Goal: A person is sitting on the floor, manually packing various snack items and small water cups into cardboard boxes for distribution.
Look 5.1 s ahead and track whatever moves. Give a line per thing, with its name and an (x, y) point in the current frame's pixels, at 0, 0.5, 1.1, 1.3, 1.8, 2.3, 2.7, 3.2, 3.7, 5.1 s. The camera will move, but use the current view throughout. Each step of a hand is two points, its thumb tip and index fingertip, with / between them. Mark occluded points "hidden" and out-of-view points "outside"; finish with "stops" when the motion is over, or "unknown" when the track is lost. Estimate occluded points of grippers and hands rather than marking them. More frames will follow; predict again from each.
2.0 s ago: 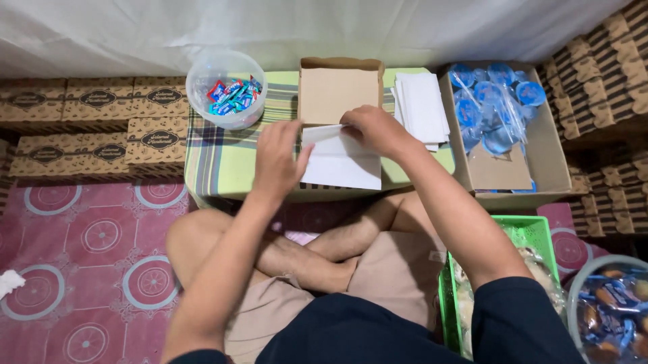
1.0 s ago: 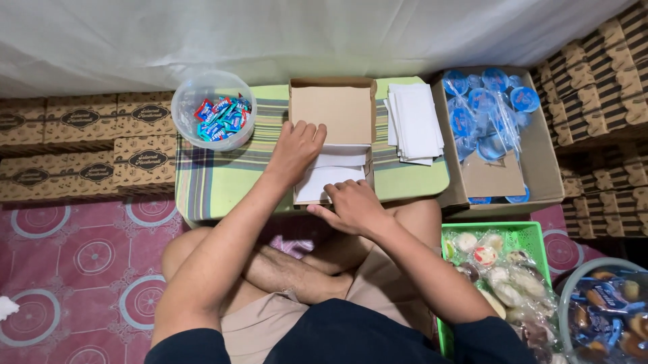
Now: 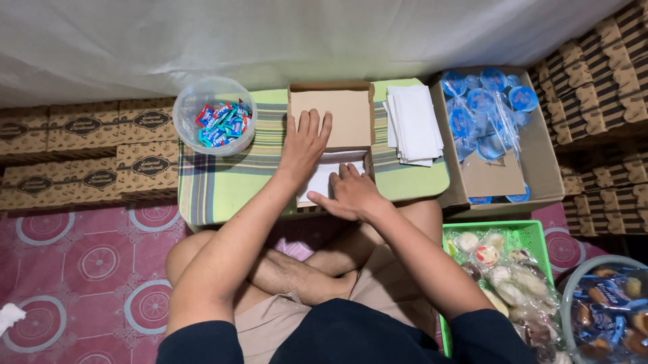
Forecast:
water cup with blue lid: (490, 148) (490, 148) (490, 148) (490, 148) (490, 148) (490, 148) (490, 148) (490, 148) (490, 148) (526, 168)
left hand: (311, 142)/(327, 113) (311, 152)/(330, 118) (312, 152)/(330, 119) (311, 152)/(328, 118) (313, 143)/(325, 121) (283, 182)/(281, 160) (304, 200)/(288, 175) (299, 192)/(287, 180) stops
right hand: (310, 191)/(335, 178) (307, 212)/(329, 200) (310, 214)/(332, 202) (309, 214)/(332, 202) (319, 180)/(342, 162) (369, 179)/(375, 157) (407, 170)/(419, 151) (483, 163)/(495, 150) (506, 162)/(529, 146) (541, 154)/(520, 151)

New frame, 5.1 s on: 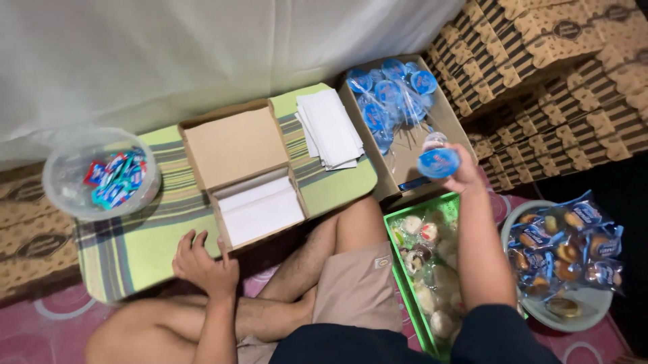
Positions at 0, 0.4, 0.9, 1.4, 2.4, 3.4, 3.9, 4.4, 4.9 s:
water cup with blue lid: (437, 159) (339, 209) (284, 270) (280, 242) (242, 221) stops
thin clear straw: hidden hidden hidden hidden hidden hidden (427, 129) (429, 107) (283, 179)
left hand: (221, 241)/(206, 233) (276, 275)/(250, 256) (289, 310)/(256, 258) (287, 274)/(250, 244) (256, 253)/(209, 209) (261, 258)/(206, 209) (262, 261)/(209, 208) (263, 263)/(209, 208) (221, 235)/(197, 205)
right hand: (446, 145)/(429, 144) (356, 222)/(349, 202) (284, 312)/(279, 272) (279, 280)/(277, 244) (229, 227)/(233, 200) (285, 210)/(287, 176) (422, 142)/(426, 141) (428, 128)/(424, 128) (317, 179)/(312, 176)

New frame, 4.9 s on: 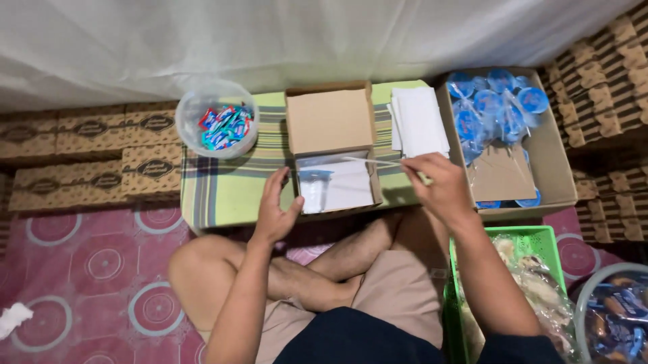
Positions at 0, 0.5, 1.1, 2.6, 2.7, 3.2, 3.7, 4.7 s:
thin clear straw: (373, 161) (319, 165) (318, 165) hidden hidden hidden hidden hidden
blue Susu Vanila bun packet: hidden hidden hidden hidden hidden hidden (639, 306) (475, 227)
left hand: (304, 198)/(287, 167) (321, 223)/(289, 169) (320, 220)/(291, 170) (321, 220)/(290, 170) (321, 220)/(286, 169) (315, 224)/(303, 176) (314, 220)/(316, 180) (305, 228)/(296, 216)
right hand: (406, 168)/(402, 164) (343, 162)/(341, 165) (346, 162)/(346, 165) (317, 172)/(313, 171) (314, 182)/(311, 169) (398, 199)/(406, 188) (616, 315)/outside (498, 245)/(495, 236)

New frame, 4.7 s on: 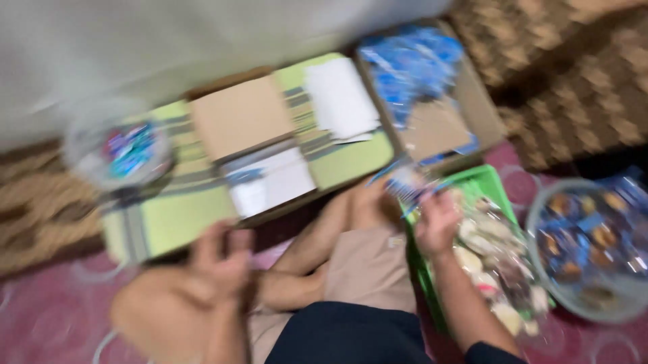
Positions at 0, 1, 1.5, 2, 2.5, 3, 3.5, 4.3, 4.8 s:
blue Susu Vanila bun packet: (405, 187) (276, 265) (276, 281) (272, 287) (263, 272) (249, 284) (246, 284) (261, 271) (270, 262)
left hand: (240, 235)/(227, 224) (248, 265)/(250, 260) (242, 282)/(249, 286) (239, 295)/(245, 298) (226, 288)/(240, 284) (205, 290)/(216, 286) (208, 289)/(222, 288) (256, 292)/(250, 285) (249, 291)/(247, 288)
right hand: (428, 199)/(424, 191) (298, 246)/(300, 238) (304, 255)/(303, 249) (297, 267)/(297, 262) (295, 265)/(292, 248) (300, 255)/(298, 253) (281, 272)/(277, 266) (291, 260)/(284, 259) (298, 253)/(296, 253)

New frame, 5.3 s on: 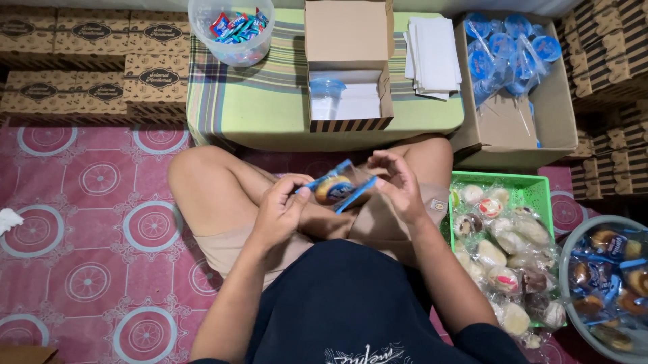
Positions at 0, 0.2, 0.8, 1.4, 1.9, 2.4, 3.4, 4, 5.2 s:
blue Susu Vanila bun packet: (338, 187) (338, 189) (342, 213) (337, 190) (332, 194) (331, 186) (365, 91) (364, 100) (360, 100)
left hand: (308, 189)/(312, 189) (315, 190)/(319, 192) (320, 204)/(320, 190) (309, 178)/(316, 177) (301, 183)/(299, 183) (301, 173)/(306, 174) (338, 80)/(339, 70) (353, 93)/(349, 93) (298, 89)/(285, 78)
right hand: (373, 182)/(374, 152) (356, 184)/(358, 171) (354, 182)/(361, 195) (371, 173)/(369, 173) (369, 174)/(368, 178) (356, 180)/(359, 162) (390, 82)/(393, 68) (378, 103)/(380, 85) (424, 99)/(424, 91)

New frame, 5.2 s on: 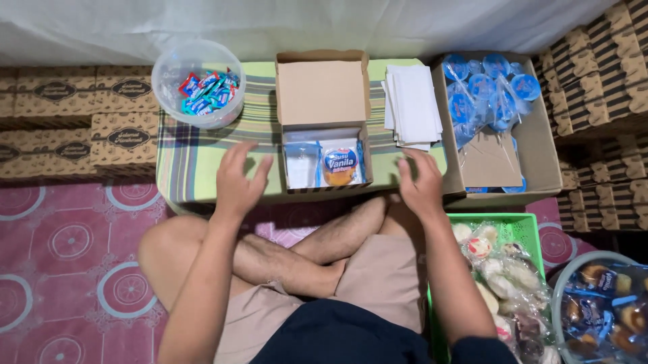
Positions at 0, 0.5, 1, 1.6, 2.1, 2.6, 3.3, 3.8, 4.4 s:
small white cake in clear wrap: (454, 261) (454, 261) (454, 261) (454, 262) (458, 261) (371, 262) (336, 258) (329, 263) (327, 274)
left hand: (271, 158)/(258, 146) (272, 175)/(260, 157) (287, 198)/(277, 175) (295, 251)/(289, 230) (297, 258)/(293, 237) (370, 305)/(365, 256) (336, 285)/(327, 266) (316, 271)/(308, 265) (325, 297)/(318, 268)
right hand: (402, 160)/(402, 151) (494, 255)/(496, 247) (456, 275)/(462, 249) (463, 276)/(461, 256) (473, 274)/(471, 259) (395, 269)/(390, 250) (369, 248)/(360, 254) (358, 261)/(351, 259) (337, 281)/(335, 280)

